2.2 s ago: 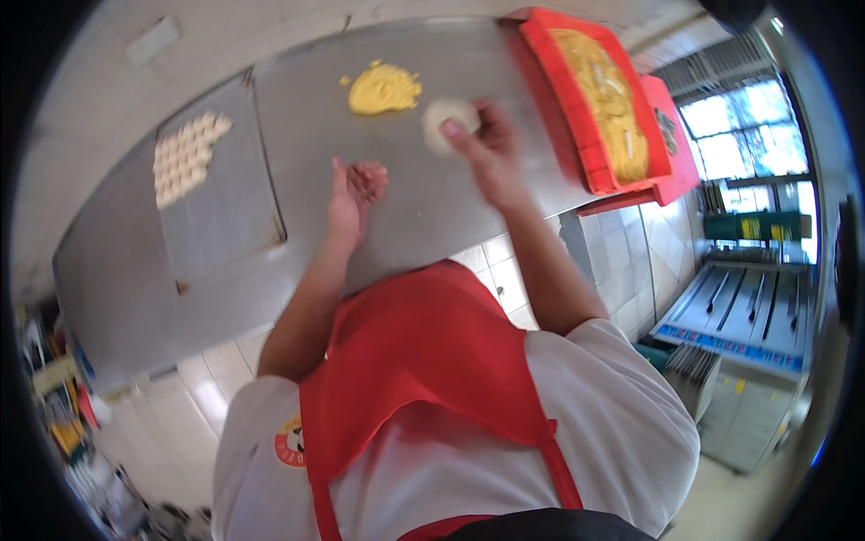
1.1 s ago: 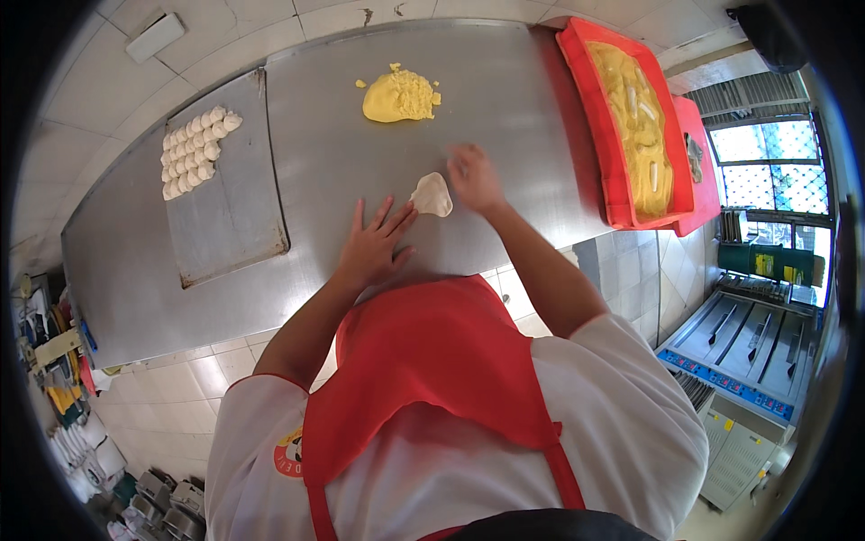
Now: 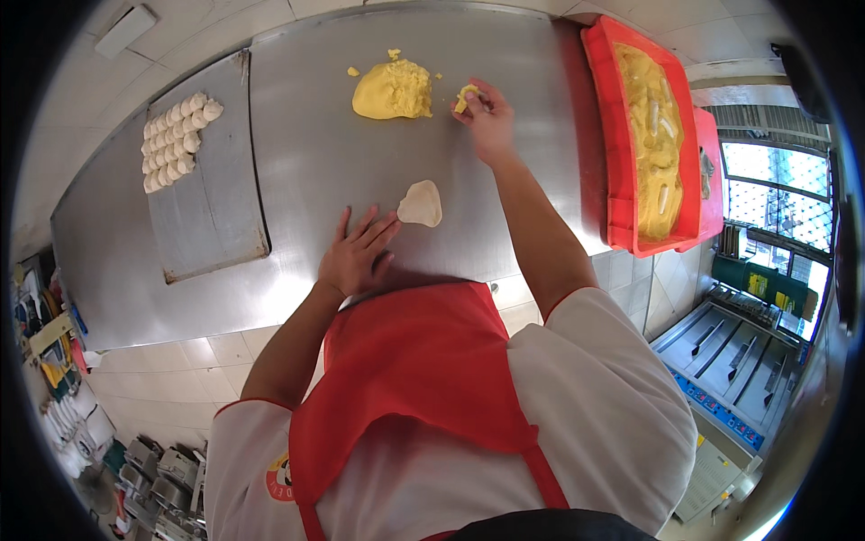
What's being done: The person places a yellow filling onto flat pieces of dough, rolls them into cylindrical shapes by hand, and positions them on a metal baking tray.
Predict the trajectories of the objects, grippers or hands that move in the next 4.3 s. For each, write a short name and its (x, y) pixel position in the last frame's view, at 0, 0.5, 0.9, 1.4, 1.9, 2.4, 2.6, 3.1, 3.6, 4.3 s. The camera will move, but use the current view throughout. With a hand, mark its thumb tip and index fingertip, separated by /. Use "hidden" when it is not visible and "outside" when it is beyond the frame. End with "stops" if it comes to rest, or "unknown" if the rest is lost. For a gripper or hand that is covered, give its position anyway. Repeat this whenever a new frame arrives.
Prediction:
small lump of yellow filling: (465, 97) (455, 154) (411, 191) (454, 163) (432, 172) (442, 182) (424, 190) (418, 182) hidden hidden
left hand: (388, 257)/(398, 223) (389, 239)/(397, 211) (401, 176)/(404, 178) (398, 118)/(397, 102) (399, 213)/(400, 182) (410, 230)/(411, 193) (387, 194)/(385, 175) (405, 197)/(413, 183) (402, 187)/(402, 178) (393, 193)/(395, 179)
right hand: (463, 94)/(463, 84) (444, 166)/(445, 151) (406, 205)/(407, 179) (438, 168)/(444, 154) (430, 180)/(435, 165) (444, 191)/(449, 181) (426, 198)/(430, 184) (423, 201)/(423, 189) (417, 193)/(419, 173) (419, 201)/(427, 187)

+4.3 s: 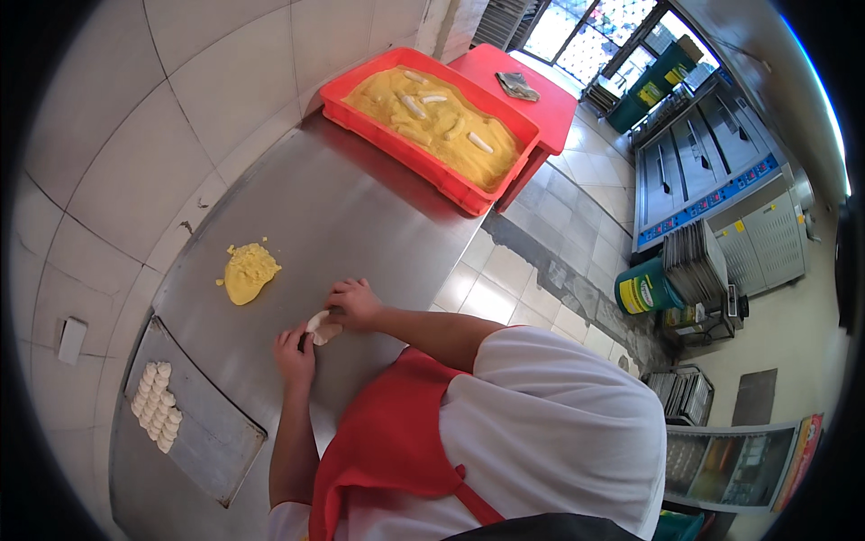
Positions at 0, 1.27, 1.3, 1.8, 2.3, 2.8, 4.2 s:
white dough piece: (322, 326) (325, 323) (325, 325) (325, 324) (329, 324) (325, 326) (347, 345)
left hand: (309, 331)/(302, 321) (321, 327)/(310, 313) (321, 326)/(310, 312) (323, 329)/(311, 313) (326, 332)/(316, 315) (325, 332)/(310, 315) (350, 353)/(336, 342)
right hand: (329, 321)/(327, 308) (329, 322)/(315, 304) (330, 324)/(316, 306) (332, 326)/(318, 304) (335, 332)/(318, 306) (334, 335)/(315, 309) (360, 340)/(345, 333)

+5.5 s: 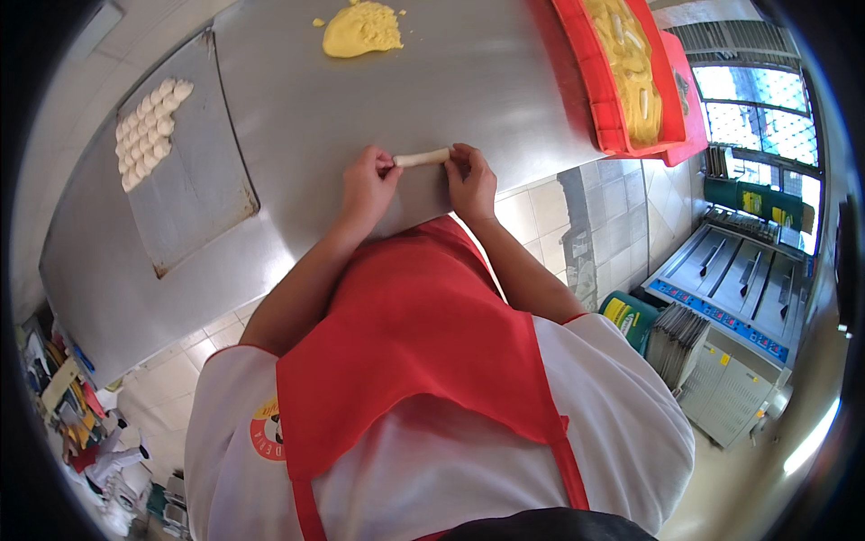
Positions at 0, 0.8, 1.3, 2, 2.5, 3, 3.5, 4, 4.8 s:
white dough piece: (422, 158) outside stops
white dough piece: (182, 89) (182, 89) (182, 89) (299, 119) (389, 101) (385, 138) (384, 148) stops
small lump of yellow filling: hidden hidden hidden hidden hidden hidden (384, 21) (410, 21) (380, 128)
left hand: (400, 170)/(388, 158) (371, 93)/(369, 98) (225, 146)/(209, 140) (268, 96)/(291, 115) (322, 129)/(330, 128) (375, 189)/(381, 159) (359, 185)/(351, 153) (356, 186)/(349, 156) (358, 164)/(350, 138)
right hand: (448, 165)/(456, 145) (503, 42)/(510, 24) (202, 91)/(189, 86) (296, 83)/(294, 108) (397, 126)/(388, 104) (426, 178)/(407, 153) (381, 21)/(382, 12) (411, 12)/(404, 12) (375, 137)/(371, 119)

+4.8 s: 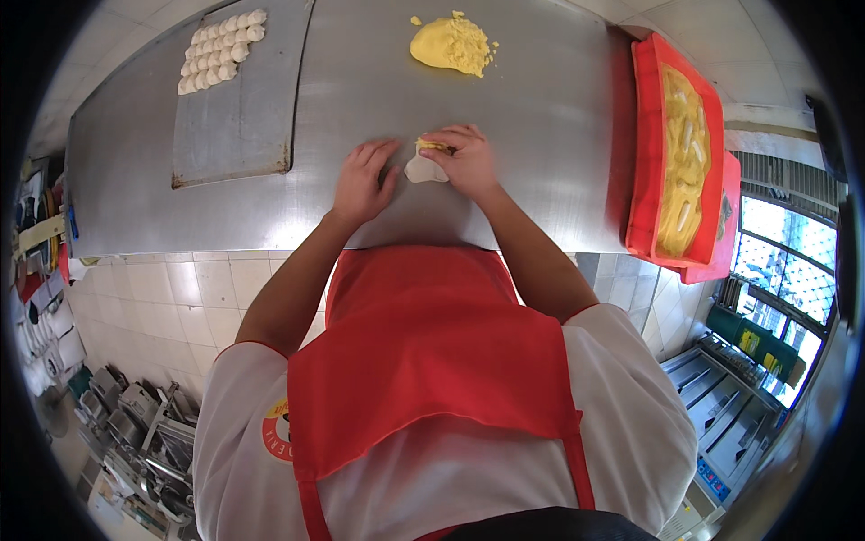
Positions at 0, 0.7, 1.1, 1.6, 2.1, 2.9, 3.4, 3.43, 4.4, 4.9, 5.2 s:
white dough piece: (426, 165) (415, 154) (410, 154) (417, 157) (428, 153) (430, 155) (428, 164) (431, 164) (428, 173) (425, 160) (427, 170)
left hand: (395, 168)/(398, 141) (408, 137)/(405, 125) (401, 147)/(398, 135) (405, 152)/(406, 138) (421, 147)/(406, 126) (420, 155)/(423, 137) (418, 162)/(417, 143) (419, 165)/(419, 146) (420, 177)/(423, 148) (421, 166)/(423, 139) (413, 177)/(419, 150)
right hand: (421, 150)/(425, 132) (414, 144)/(416, 124) (413, 152)/(410, 139) (431, 151)/(434, 139) (433, 146)/(438, 140) (428, 164)/(426, 140) (429, 169)/(426, 145) (430, 168)/(427, 144) (428, 183)/(426, 151) (423, 176)/(424, 143) (419, 186)/(421, 154)

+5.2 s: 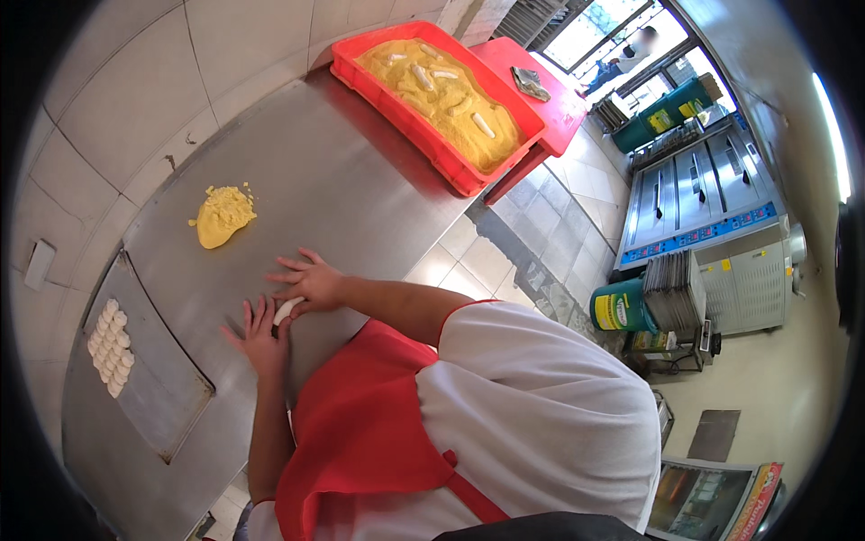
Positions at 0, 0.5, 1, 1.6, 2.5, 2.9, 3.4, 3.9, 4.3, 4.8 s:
white dough piece: (286, 310) (291, 322) (320, 285) (330, 299) (473, 107) stops
white dough piece: (120, 319) (120, 319) (120, 319) (120, 319) (203, 294) (207, 303) (211, 286) (268, 306) stops
left hand: (286, 322)/(272, 302) (294, 328)/(281, 312) (284, 359)/(265, 341) (202, 339)/(187, 328) (190, 304)/(189, 292) (191, 284)/(212, 287) (201, 330)/(212, 324) (289, 344)/(281, 321) (287, 354)/(277, 327) (286, 360)/(275, 335)
right hand: (293, 323)/(276, 303) (306, 321)/(296, 312) (291, 315)/(295, 266) (323, 325)/(311, 294) (240, 271)/(236, 261) (210, 296)/(215, 288) (233, 307)/(220, 292) (313, 321)/(287, 304) (294, 293)/(281, 277) (227, 217)/(222, 205)

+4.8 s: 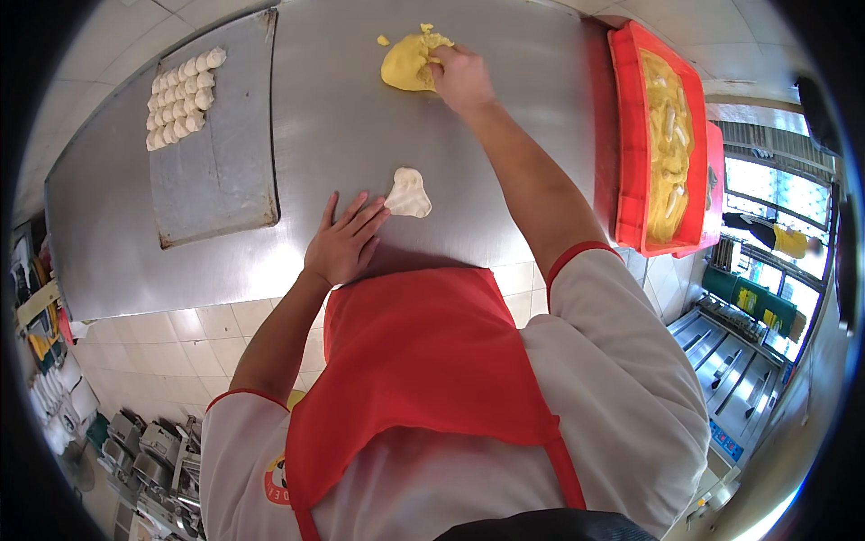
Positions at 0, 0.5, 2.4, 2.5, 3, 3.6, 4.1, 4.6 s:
small lump of yellow filling: (434, 70) (449, 104) hidden hidden hidden hidden hidden hidden
left hand: (375, 239)/(386, 211) (372, 238)/(385, 209) (393, 179)/(382, 156) (400, 176)/(383, 157) (395, 189)/(399, 171) (387, 192)/(386, 171) (391, 196)/(394, 170) (404, 200)/(410, 174)
right hand: (429, 66)/(433, 52) (445, 119)/(447, 100) (402, 184)/(409, 182) (412, 180)/(422, 172) (411, 190)/(407, 168) (398, 202)/(397, 171) (400, 198)/(402, 168) (410, 201)/(412, 164)

